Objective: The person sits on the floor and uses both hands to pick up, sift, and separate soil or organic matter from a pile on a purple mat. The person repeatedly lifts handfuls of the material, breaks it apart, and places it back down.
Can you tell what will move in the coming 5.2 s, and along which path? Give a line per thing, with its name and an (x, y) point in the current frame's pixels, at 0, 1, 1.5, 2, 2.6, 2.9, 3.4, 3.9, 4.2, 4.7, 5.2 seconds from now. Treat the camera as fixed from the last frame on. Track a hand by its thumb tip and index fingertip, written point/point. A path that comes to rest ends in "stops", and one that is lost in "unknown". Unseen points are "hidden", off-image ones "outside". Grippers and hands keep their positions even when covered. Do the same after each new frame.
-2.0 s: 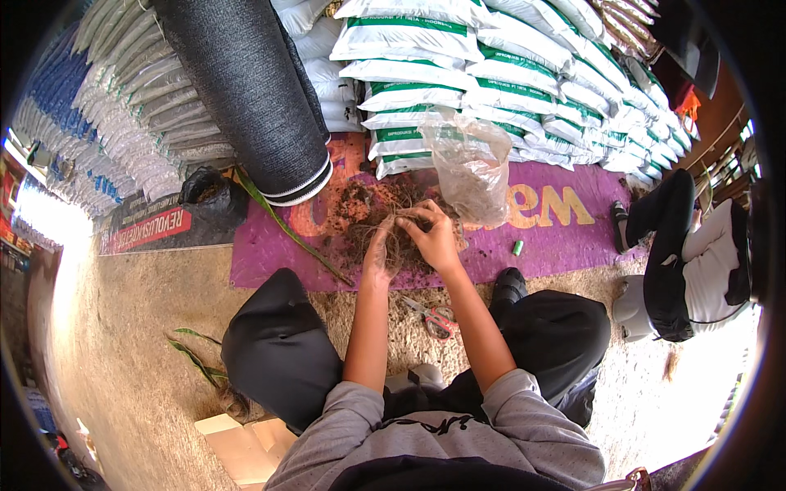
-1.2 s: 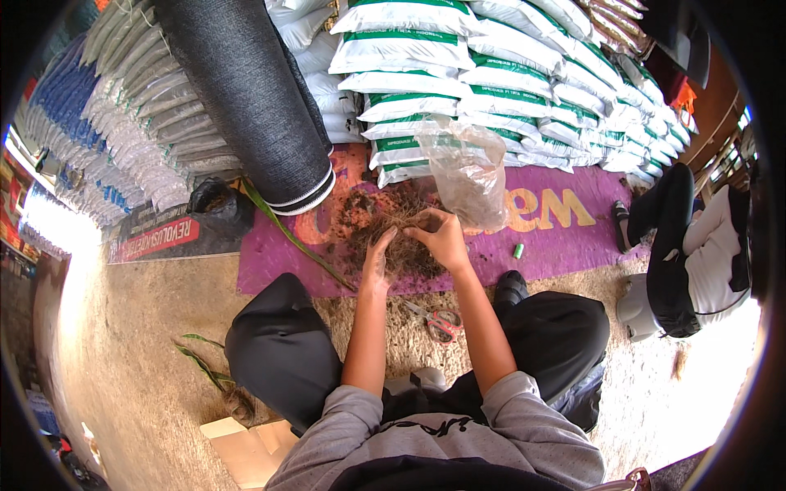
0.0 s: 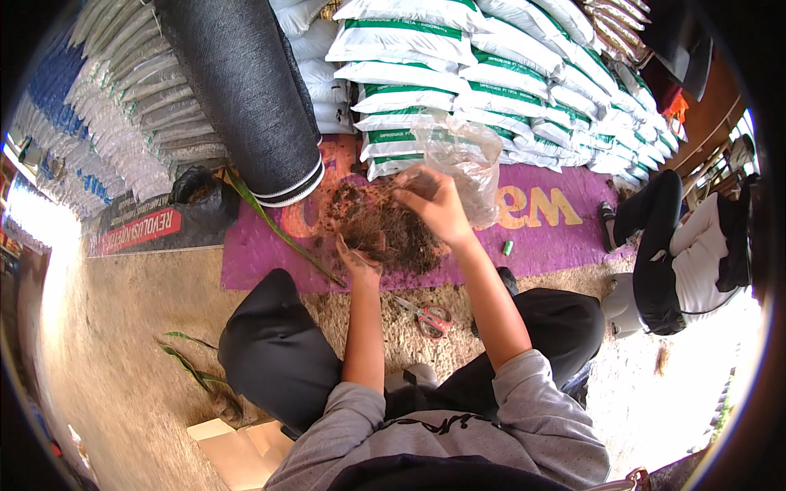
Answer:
clump of soil and brown fibers: (362, 241) (353, 245) (383, 242) (378, 242) (387, 240) (391, 237) (390, 234) (381, 234) (352, 236) (384, 235) (382, 236)
left hand: (335, 230)/(349, 220) (332, 229)/(344, 221) (368, 220)/(384, 215) (351, 218)/(366, 208) (365, 218)/(382, 212) (370, 217)/(389, 210) (372, 217)/(373, 221) (399, 232)/(385, 223) (367, 229)/(349, 228) (380, 220)/(384, 223) (395, 224)/(391, 221)
right hand: (398, 195)/(400, 185) (431, 163)/(444, 136) (397, 225)/(394, 213) (381, 259)/(381, 224) (383, 252)/(399, 226) (388, 247)/(413, 206) (398, 251)/(402, 209) (427, 223)/(429, 219) (495, 189)/(495, 187) (413, 225)/(413, 212) (414, 230)/(414, 223)

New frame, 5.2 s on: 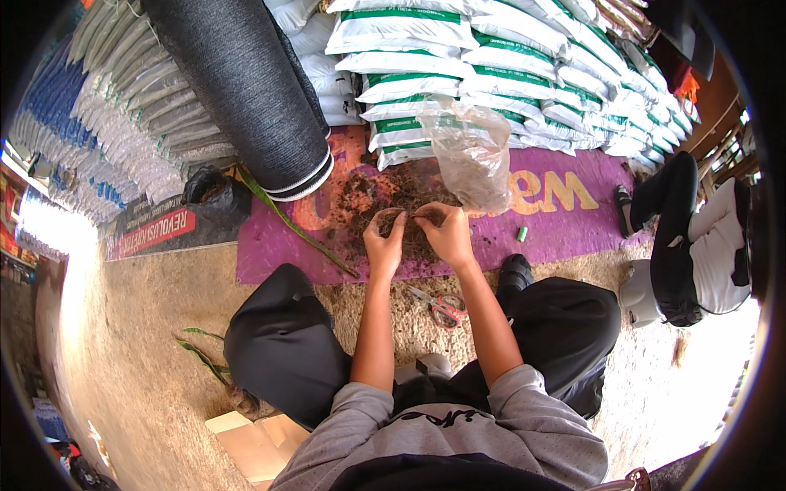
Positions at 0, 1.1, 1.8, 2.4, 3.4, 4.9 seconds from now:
clump of soil and brown fibers: (391, 226) (333, 241) (364, 241) (373, 242) (379, 230) (407, 228)
left hand: (402, 213)/(399, 211) (312, 232)/(322, 223) (346, 225)/(355, 220) (366, 221)/(369, 220) (354, 218)/(360, 210) (387, 215)/(398, 203)
right hand: (422, 219)/(421, 212) (406, 155)/(417, 132) (465, 293)/(466, 284) (463, 298)/(464, 292) (395, 245)/(391, 198) (417, 225)/(430, 199)

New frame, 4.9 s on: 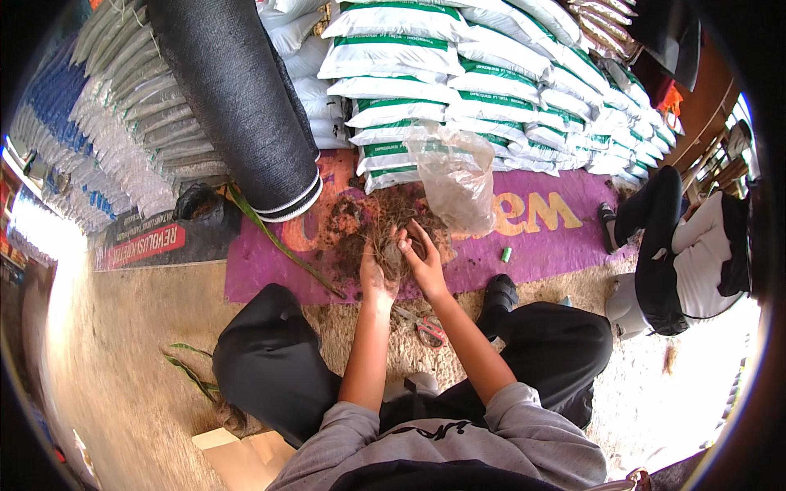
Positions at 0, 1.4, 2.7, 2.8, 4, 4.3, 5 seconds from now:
left hand: (371, 237)/(382, 225) (357, 238)/(374, 233) (355, 241)/(381, 230) (356, 240)/(380, 230) (367, 240)/(379, 232) stops
right hand: (400, 245)/(414, 221) (390, 264)/(397, 236) (396, 263)/(403, 239) (396, 262)/(402, 240) (387, 267)/(397, 235) (388, 267)/(399, 234) (379, 273)/(395, 238)

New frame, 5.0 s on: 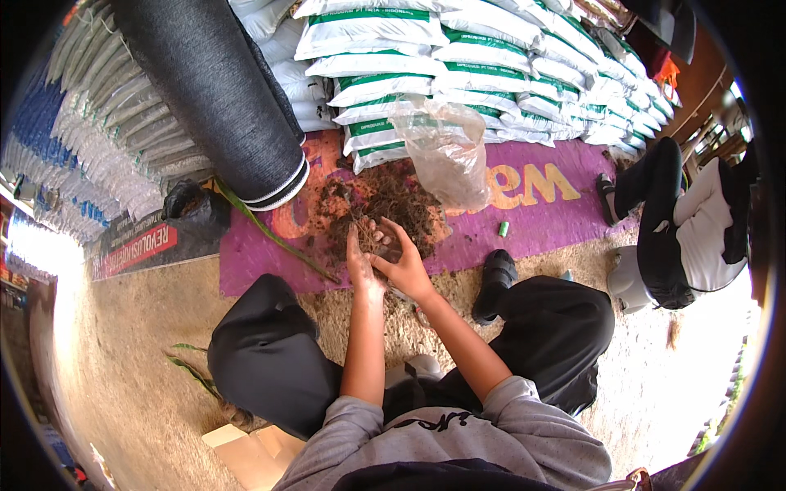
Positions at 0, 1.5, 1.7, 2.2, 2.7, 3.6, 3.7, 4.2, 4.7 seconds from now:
clump of soil and brown fibers: (372, 242) (363, 249) (359, 254) (343, 253) (353, 254) (371, 241) (356, 248) (352, 254) (363, 257)
left hand: (354, 228)/(369, 222) (343, 234)/(358, 228) (338, 241)/(355, 227) (318, 243)/(336, 232) (344, 232)/(356, 227) (372, 226)/(375, 228) (358, 231)/(366, 234) (329, 231)/(350, 220) (349, 240)/(368, 227)
right hand: (371, 257)/(385, 219) (365, 262)/(381, 225) (365, 257)/(385, 223) (367, 244)/(373, 195) (362, 247)/(364, 238) (400, 220)/(406, 218) (434, 202)/(440, 204) (431, 196)/(449, 164) (338, 279)/(347, 223)

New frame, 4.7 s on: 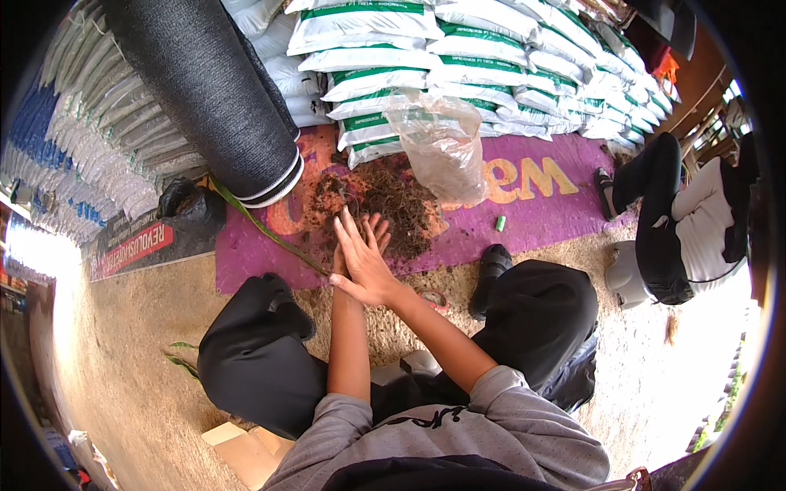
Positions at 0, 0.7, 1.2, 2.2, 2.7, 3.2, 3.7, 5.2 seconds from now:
clump of soil and brown fibers: (356, 254) (316, 256) (312, 255) (317, 262) (316, 262) (319, 262) (335, 243) (374, 235)
left hand: (343, 236)/(362, 223) (293, 241)/(308, 227) (288, 250)/(302, 233) (295, 254)/(309, 242) (294, 254)/(309, 242) (295, 252)/(308, 240) (308, 229)/(325, 216) (354, 220)/(374, 205)
right hand: (330, 277)/(340, 220) (404, 220)/(407, 222) (369, 214)/(374, 200) (373, 187)/(374, 182) (356, 239)/(343, 213) (358, 237)/(349, 231) (369, 169)/(371, 156) (376, 257)/(370, 209)

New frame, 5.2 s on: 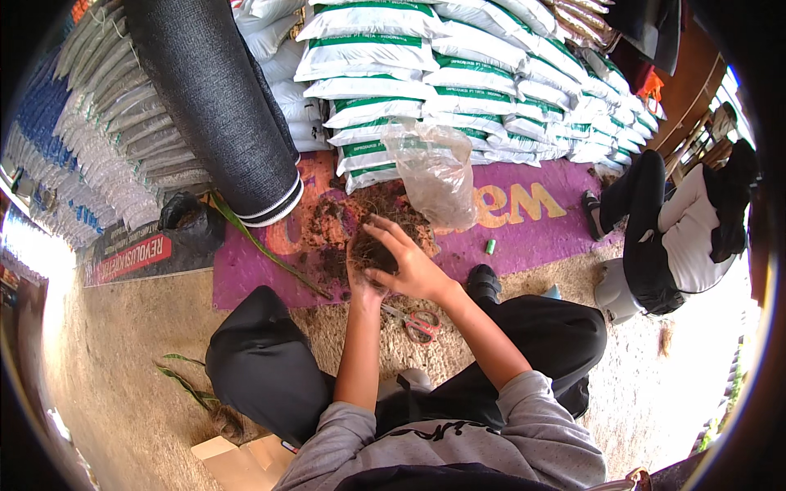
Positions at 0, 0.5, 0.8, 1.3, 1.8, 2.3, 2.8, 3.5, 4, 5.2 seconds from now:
clump of soil and brown fibers: (372, 252) (374, 250) (370, 243) (369, 241) (360, 248) (358, 247) (340, 245) (350, 242) (357, 243) (356, 251)
left hand: (352, 238)/(371, 225) (351, 236)/(370, 225) (348, 236)/(366, 222) (351, 234)/(360, 226) (333, 238)/(351, 224) (340, 231)/(349, 223) (320, 235)/(330, 230) (329, 228)/(342, 214) (340, 227)/(352, 218) (337, 241)/(352, 220)
right hand: (374, 271)/(369, 226) (383, 263)/(384, 224) (379, 251)/(384, 218) (377, 236)/(379, 220) (357, 249)/(368, 220) (358, 231)/(361, 221) (379, 162)/(384, 149) (375, 219)/(377, 197) (380, 215)/(374, 215) (340, 259)/(337, 217)

